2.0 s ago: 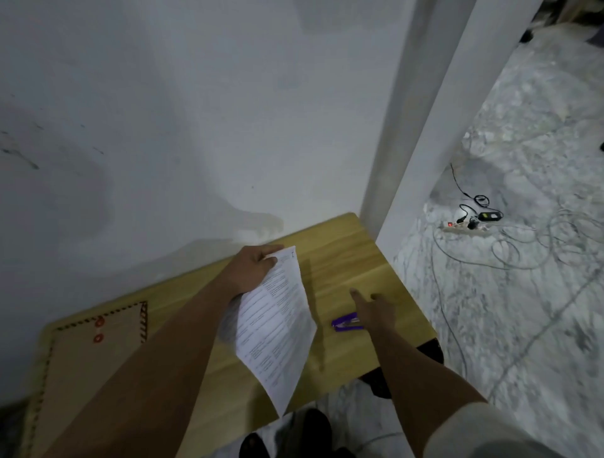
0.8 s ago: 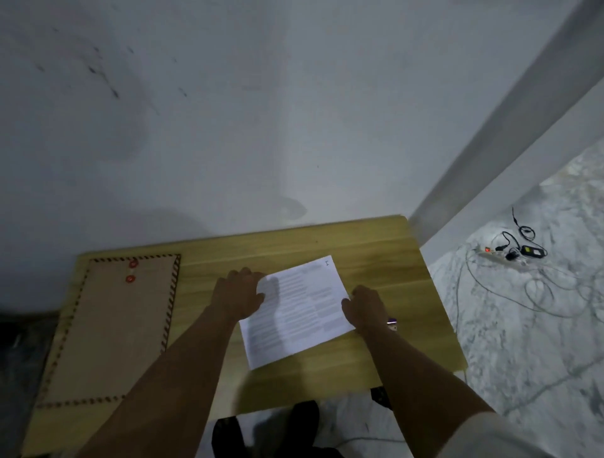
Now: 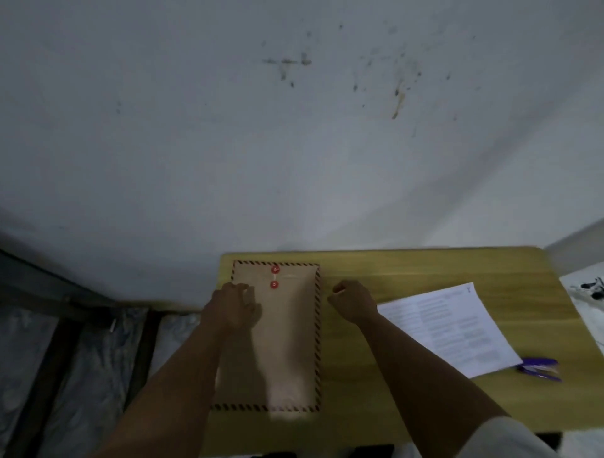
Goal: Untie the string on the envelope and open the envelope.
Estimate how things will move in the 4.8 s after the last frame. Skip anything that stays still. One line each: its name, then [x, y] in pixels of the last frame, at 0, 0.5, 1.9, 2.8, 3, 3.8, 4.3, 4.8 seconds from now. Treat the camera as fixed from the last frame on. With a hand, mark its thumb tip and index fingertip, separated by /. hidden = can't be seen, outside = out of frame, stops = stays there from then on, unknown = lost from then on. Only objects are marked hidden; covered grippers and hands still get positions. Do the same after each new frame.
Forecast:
brown string-tie envelope with striped border: [271, 335] [274, 334] [275, 330] stops
left hand: [255, 303]/[246, 290] [260, 312]/[250, 283] [266, 301]/[248, 275] [268, 303]/[249, 273] [269, 305]/[249, 274] [272, 304]/[252, 273] stops
right hand: [330, 300]/[332, 293] [264, 291]/[271, 293] [259, 277]/[261, 280] [267, 292]/[267, 293] [276, 264]/[274, 265] [288, 264]/[286, 263] [279, 262]/[285, 256] [287, 261]/[289, 263]

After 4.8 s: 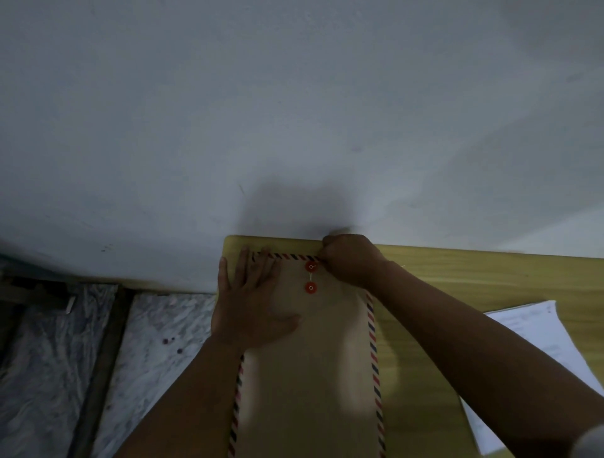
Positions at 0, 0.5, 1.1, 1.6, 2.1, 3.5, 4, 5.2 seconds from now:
right hand: [323, 255]/[323, 257] [325, 255]/[324, 252] [302, 282]/[309, 280] [314, 285]/[319, 286] [335, 272]/[334, 276] [338, 246]/[341, 252] [332, 252]/[327, 249] [318, 322]/[315, 318]

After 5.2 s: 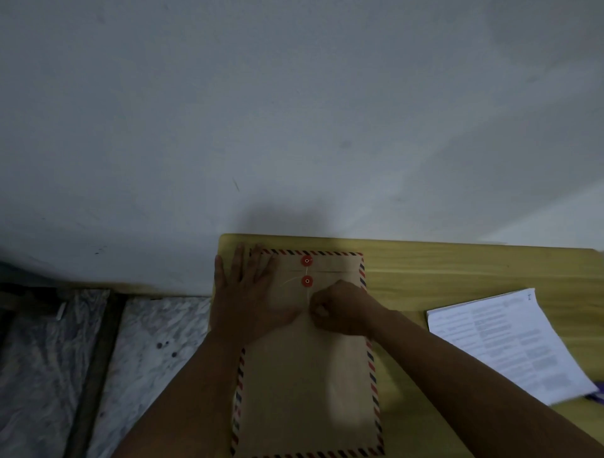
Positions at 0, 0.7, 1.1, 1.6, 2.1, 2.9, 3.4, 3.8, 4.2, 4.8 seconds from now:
brown string-tie envelope with striped border: [306, 348] [306, 346] [304, 352] [301, 366] [327, 401] [410, 426] [449, 424] [460, 425] [454, 418] [408, 387]
left hand: [297, 310]/[271, 261] [298, 311]/[271, 261] [297, 321]/[274, 261] [315, 327]/[306, 285] [422, 377]/[410, 329] [499, 364]/[458, 354] [521, 363]/[481, 351] [518, 382]/[507, 350] [531, 380]/[486, 330] [459, 383]/[446, 322]
right hand: [313, 314]/[310, 311] [346, 236]/[346, 239] [342, 288]/[332, 264] [393, 283]/[377, 255] [460, 371]/[454, 338] [526, 384]/[510, 349] [536, 377]/[520, 360] [546, 363]/[529, 327] [540, 361]/[523, 335] [500, 374]/[482, 348]

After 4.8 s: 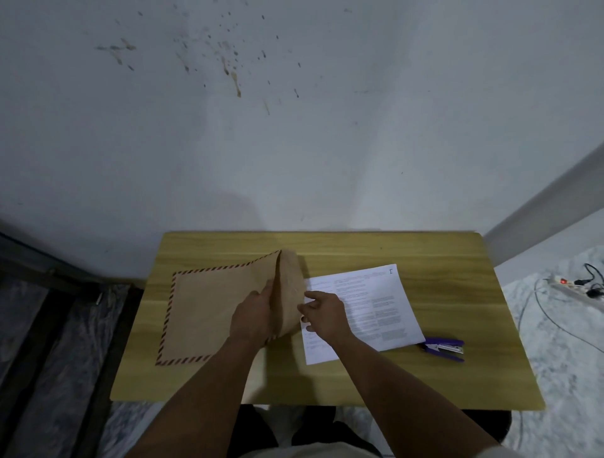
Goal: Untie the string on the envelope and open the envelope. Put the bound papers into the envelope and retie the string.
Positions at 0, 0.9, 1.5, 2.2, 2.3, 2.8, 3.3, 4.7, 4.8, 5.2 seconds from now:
stapled white printed papers: [361, 311] [349, 312] [352, 252] [324, 256] [321, 259] [321, 263] [309, 283] [314, 276] [313, 275] [309, 260]
brown string-tie envelope with striped border: [226, 310] [219, 311] [215, 314] [216, 318] [219, 317] [224, 319] [230, 323] [242, 298] [244, 297] [256, 290]
left hand: [271, 313]/[268, 275] [262, 306]/[260, 275] [263, 301]/[259, 270] [271, 300]/[264, 271] [273, 301]/[270, 272] [284, 292]/[278, 279] [291, 297]/[285, 277] [291, 286]/[288, 268] [297, 283]/[290, 263] [314, 263]/[299, 264]
right hand: [301, 309]/[305, 296] [381, 313]/[407, 294] [412, 236]/[404, 212] [376, 234]/[367, 209] [372, 237]/[364, 214] [364, 242]/[361, 217] [334, 268]/[334, 244] [339, 268]/[342, 243] [333, 267]/[338, 243] [316, 262]/[322, 239]

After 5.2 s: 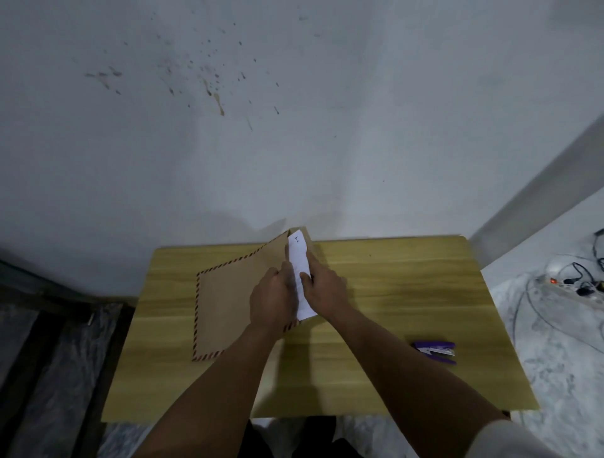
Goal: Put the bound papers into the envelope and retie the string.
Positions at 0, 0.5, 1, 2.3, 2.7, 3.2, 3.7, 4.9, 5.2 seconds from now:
brown string-tie envelope with striped border: [245, 300] [245, 306] [262, 302] [278, 335] [277, 335] [278, 336] [278, 333] stops
left hand: [301, 271]/[288, 273] [293, 272]/[290, 263] [279, 271]/[267, 248] [264, 290]/[266, 271] [260, 291]/[265, 270] [257, 290]/[262, 270] stops
right hand: [304, 271]/[309, 248] [303, 273]/[294, 262] [320, 273]/[305, 275] [294, 304]/[293, 301] [265, 302]/[266, 299] [283, 277]/[286, 276] [284, 265]/[287, 266] [264, 300]/[265, 295] [273, 277]/[277, 275]

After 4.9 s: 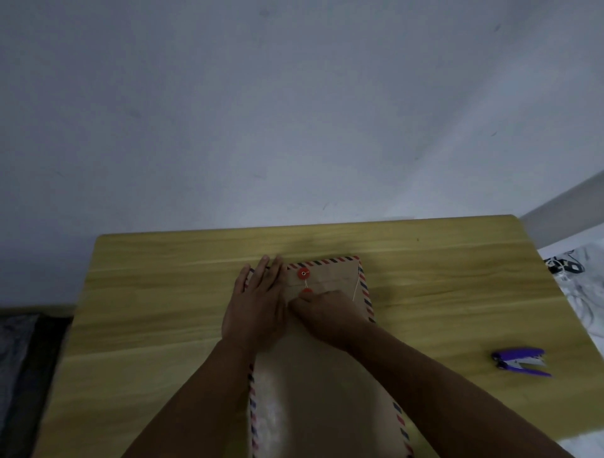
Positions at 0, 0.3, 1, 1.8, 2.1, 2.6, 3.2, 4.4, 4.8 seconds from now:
left hand: [279, 301]/[281, 269] [277, 301]/[283, 268] [300, 304]/[280, 267] [281, 299]/[283, 268] [282, 297]/[282, 265] [280, 297]/[281, 266] [291, 299]/[284, 271] [273, 297]/[282, 272] [275, 297]/[285, 271]
right hand: [294, 313]/[293, 304] [305, 277]/[306, 273] [292, 267]/[297, 269] [304, 324]/[305, 316] [309, 323]/[307, 312] [302, 311]/[299, 312] [330, 311]/[326, 306] [309, 280]/[311, 273] [317, 264]/[321, 261]

